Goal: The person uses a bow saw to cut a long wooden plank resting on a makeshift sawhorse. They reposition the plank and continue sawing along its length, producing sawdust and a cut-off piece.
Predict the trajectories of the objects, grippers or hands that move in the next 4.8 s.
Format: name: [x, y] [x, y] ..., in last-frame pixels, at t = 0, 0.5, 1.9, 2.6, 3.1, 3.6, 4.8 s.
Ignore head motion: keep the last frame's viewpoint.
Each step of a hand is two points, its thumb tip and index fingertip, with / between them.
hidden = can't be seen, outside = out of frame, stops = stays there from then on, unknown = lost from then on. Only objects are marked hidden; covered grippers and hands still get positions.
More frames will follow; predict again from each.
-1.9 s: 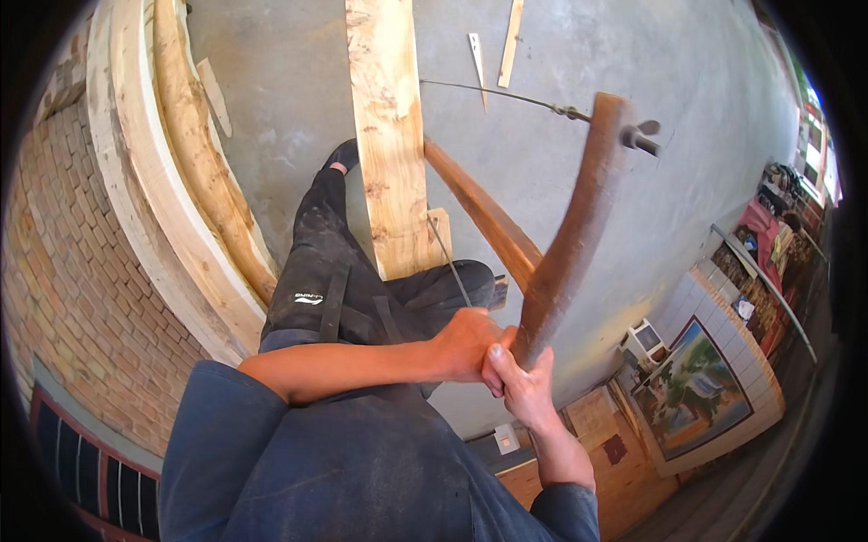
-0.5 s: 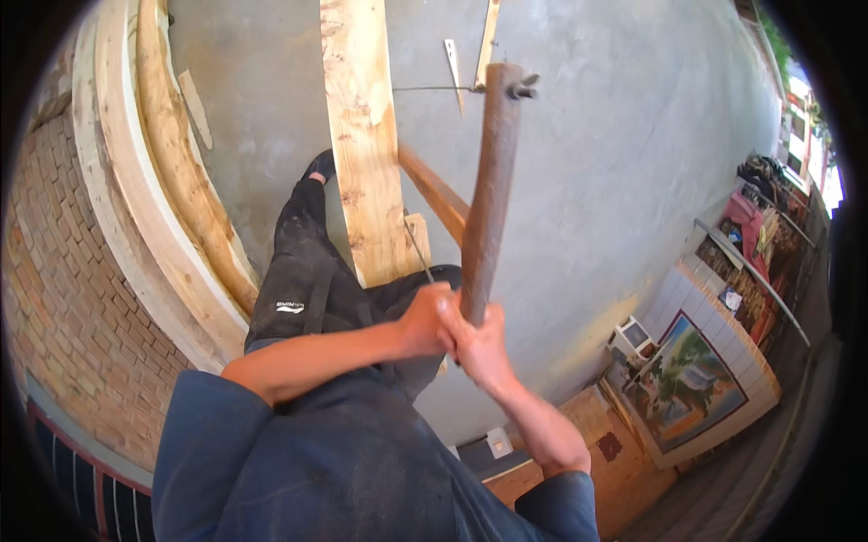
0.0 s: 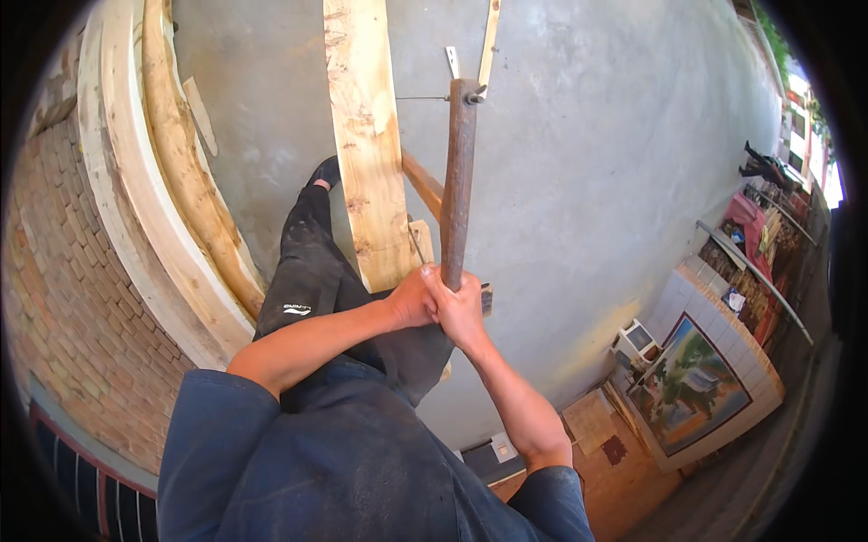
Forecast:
wooden bow saw: [452, 210] [453, 190] [413, 196] [411, 194] [492, 245] [526, 285] [506, 261]
left hand: [451, 314]/[450, 292] [374, 215]/[388, 176] [371, 204]/[383, 170] [394, 228]/[407, 191] [475, 356]/[462, 333] [487, 379]/[472, 364] [484, 353]/[470, 342]
right hand: [422, 272]/[429, 295] [422, 248]/[423, 274] [411, 277]/[410, 283] [419, 264]/[410, 280] [496, 314]/[463, 334] [520, 362]/[483, 369] [504, 332]/[473, 349]

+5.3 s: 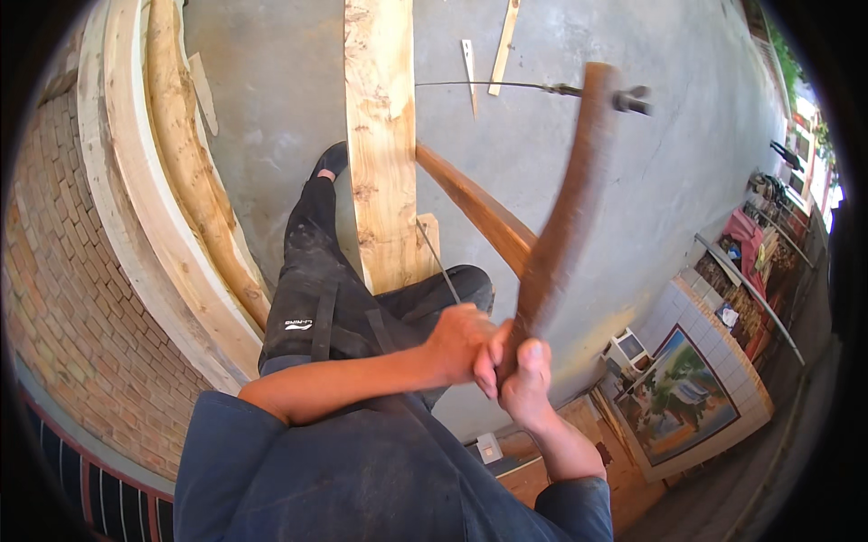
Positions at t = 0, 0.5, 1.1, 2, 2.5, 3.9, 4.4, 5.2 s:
wooden bow saw: [538, 263] [541, 266] [525, 241] [545, 270] [534, 258] [491, 210] [478, 211] [433, 149]
left hand: [498, 367]/[484, 350] [501, 370]/[487, 355] [497, 348]/[482, 335] [452, 276]/[448, 302] [448, 271]/[442, 298] [439, 249]/[435, 270] [432, 245]/[428, 263] [422, 262]/[418, 253]
right hand: [539, 341]/[495, 357] [537, 342]/[496, 358] [527, 314]/[489, 340] [537, 339]/[493, 357] [524, 327]/[483, 347] [495, 270]/[466, 304] [482, 265]/[454, 296] [432, 235]/[419, 269]

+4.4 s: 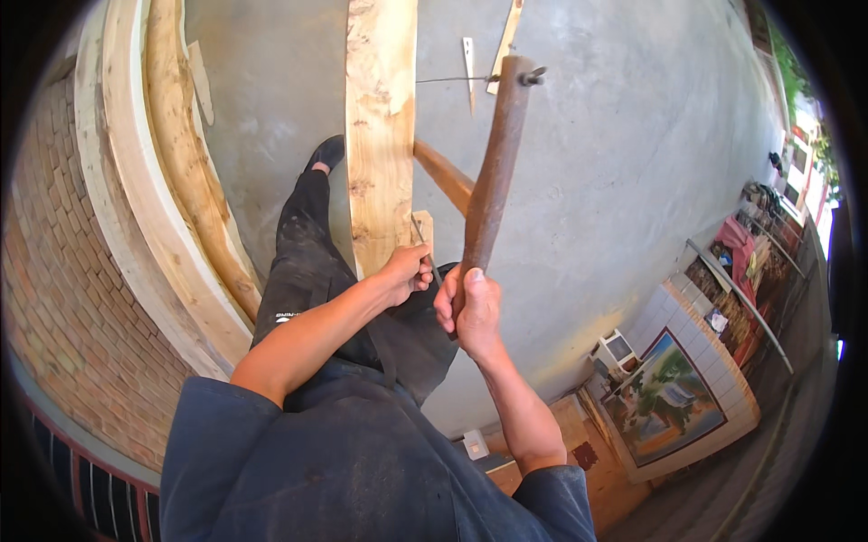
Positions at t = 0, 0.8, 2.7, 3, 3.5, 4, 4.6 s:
wooden bow saw: [476, 210] [433, 147] [481, 209] [530, 283] [532, 286] [531, 281] [534, 292]
left hand: [428, 242]/[423, 260] [418, 259]/[414, 250] [436, 255]/[436, 273] [448, 286]/[447, 311] stops
right hand: [481, 265]/[451, 295] [431, 234]/[417, 267] [446, 277]/[452, 300] [466, 350]/[479, 367] [470, 348]/[482, 365] [466, 346]/[477, 364] [471, 352]/[481, 372]

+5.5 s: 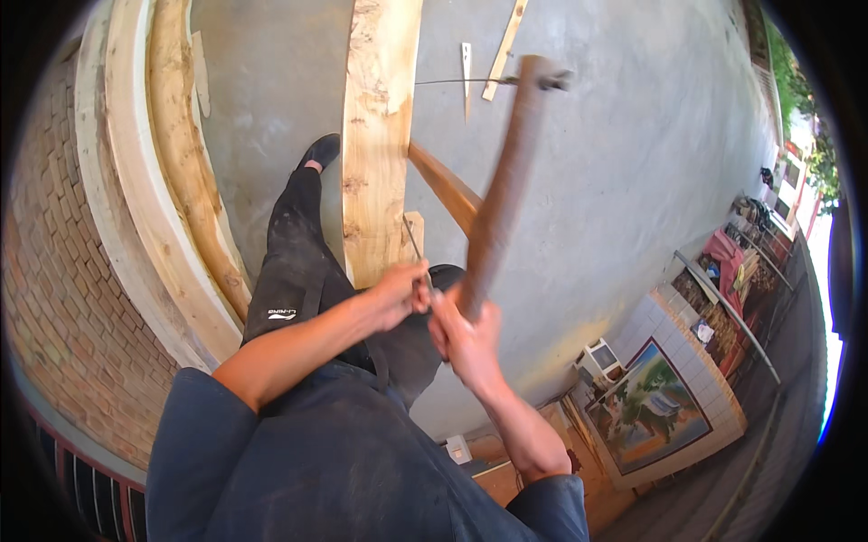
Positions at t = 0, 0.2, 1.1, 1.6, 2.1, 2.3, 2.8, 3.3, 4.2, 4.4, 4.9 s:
wooden bow saw: [483, 226] [535, 295] [498, 237] [493, 234] [504, 259] [483, 223] [467, 206] [469, 207] [539, 284] [461, 212] [393, 179]
left hand: [427, 261]/[427, 281] [442, 293]/[440, 317] [433, 274]/[430, 298] [431, 266]/[431, 287] [436, 278]/[434, 300] [427, 263]/[427, 282] [424, 259]/[423, 276] [425, 262]/[427, 280] [444, 299]/[441, 324] [419, 263]/[422, 279] [409, 254]/[404, 270]
right hand: [437, 297]/[445, 323] [462, 355]/[474, 380] [444, 319]/[452, 343] [445, 307]/[454, 328] [451, 329]/[462, 353] [438, 304]/[447, 329] [426, 288]/[430, 314] [429, 291]/[435, 318] [459, 368]/[469, 386] [414, 283]/[420, 305] [382, 280]/[389, 271]

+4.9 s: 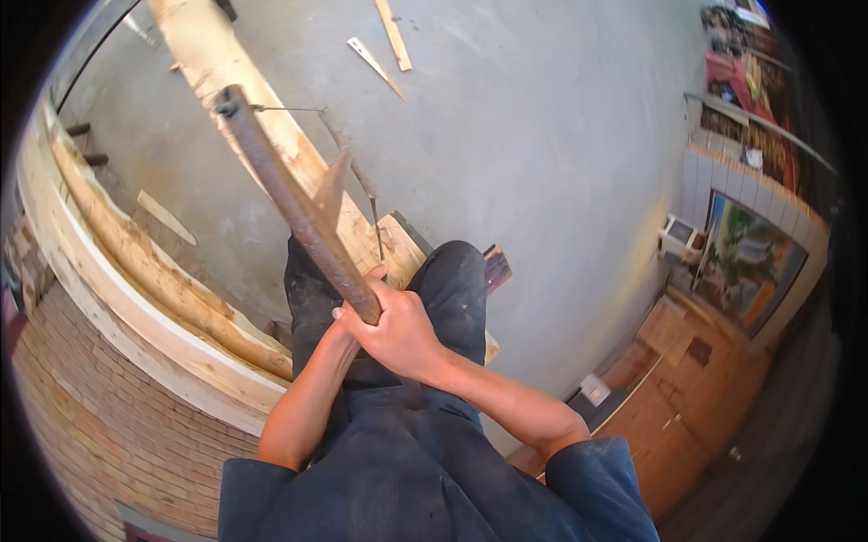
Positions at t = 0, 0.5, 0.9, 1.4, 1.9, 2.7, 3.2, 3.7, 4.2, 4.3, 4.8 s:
wooden bow saw: [315, 217] [329, 232] [371, 185] [402, 192] [412, 196] [481, 246] [406, 199] [387, 195] [424, 206] [460, 240] [407, 203]
left hand: [381, 265]/[385, 281] [410, 292]/[413, 308] [407, 259]/[418, 265] [413, 260]/[423, 274] [412, 260]/[423, 274] [430, 294]/[434, 318] [413, 260]/[422, 273] [412, 259]/[418, 268] [413, 278]/[420, 303] [423, 294]/[427, 321] [413, 269]/[420, 287]
right hand: [342, 311]/[353, 296] [382, 357]/[390, 337] [377, 280]/[395, 295] [392, 296]/[410, 316] [392, 294]/[407, 311] [418, 363]/[439, 381] [388, 295]/[403, 311] [376, 285]/[390, 302] [398, 332]/[414, 346] [413, 357]/[430, 372] [399, 315]/[415, 333]

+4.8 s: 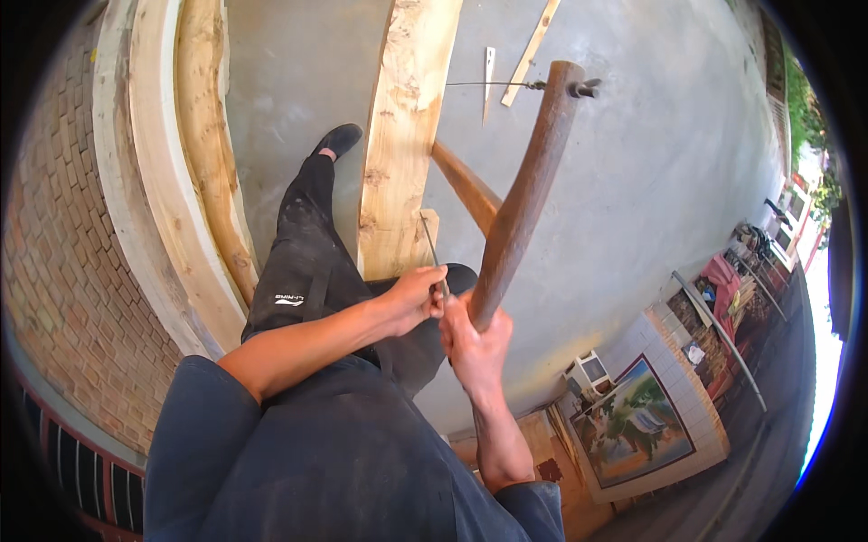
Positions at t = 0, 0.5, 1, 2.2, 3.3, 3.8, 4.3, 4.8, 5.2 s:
wooden bow saw: [500, 226] [498, 226] [488, 224] [545, 308] [537, 295] [549, 319] [553, 318] [551, 320] [501, 235]
left hand: [447, 272]/[445, 290] [445, 274]/[442, 291] [442, 267]/[445, 285] [459, 296]/[451, 316] [460, 291]/[452, 312] [464, 308]/[454, 329] [465, 309]/[454, 330] [465, 305]/[457, 326] [453, 270]/[446, 286]
right hand: [455, 309]/[459, 331] [449, 309]/[453, 325] [445, 296]/[449, 316] [467, 353]/[475, 370] [473, 344]/[479, 361] [477, 370]/[485, 388] [478, 369]/[484, 387] [483, 367]/[489, 386] [464, 303]/[469, 327]

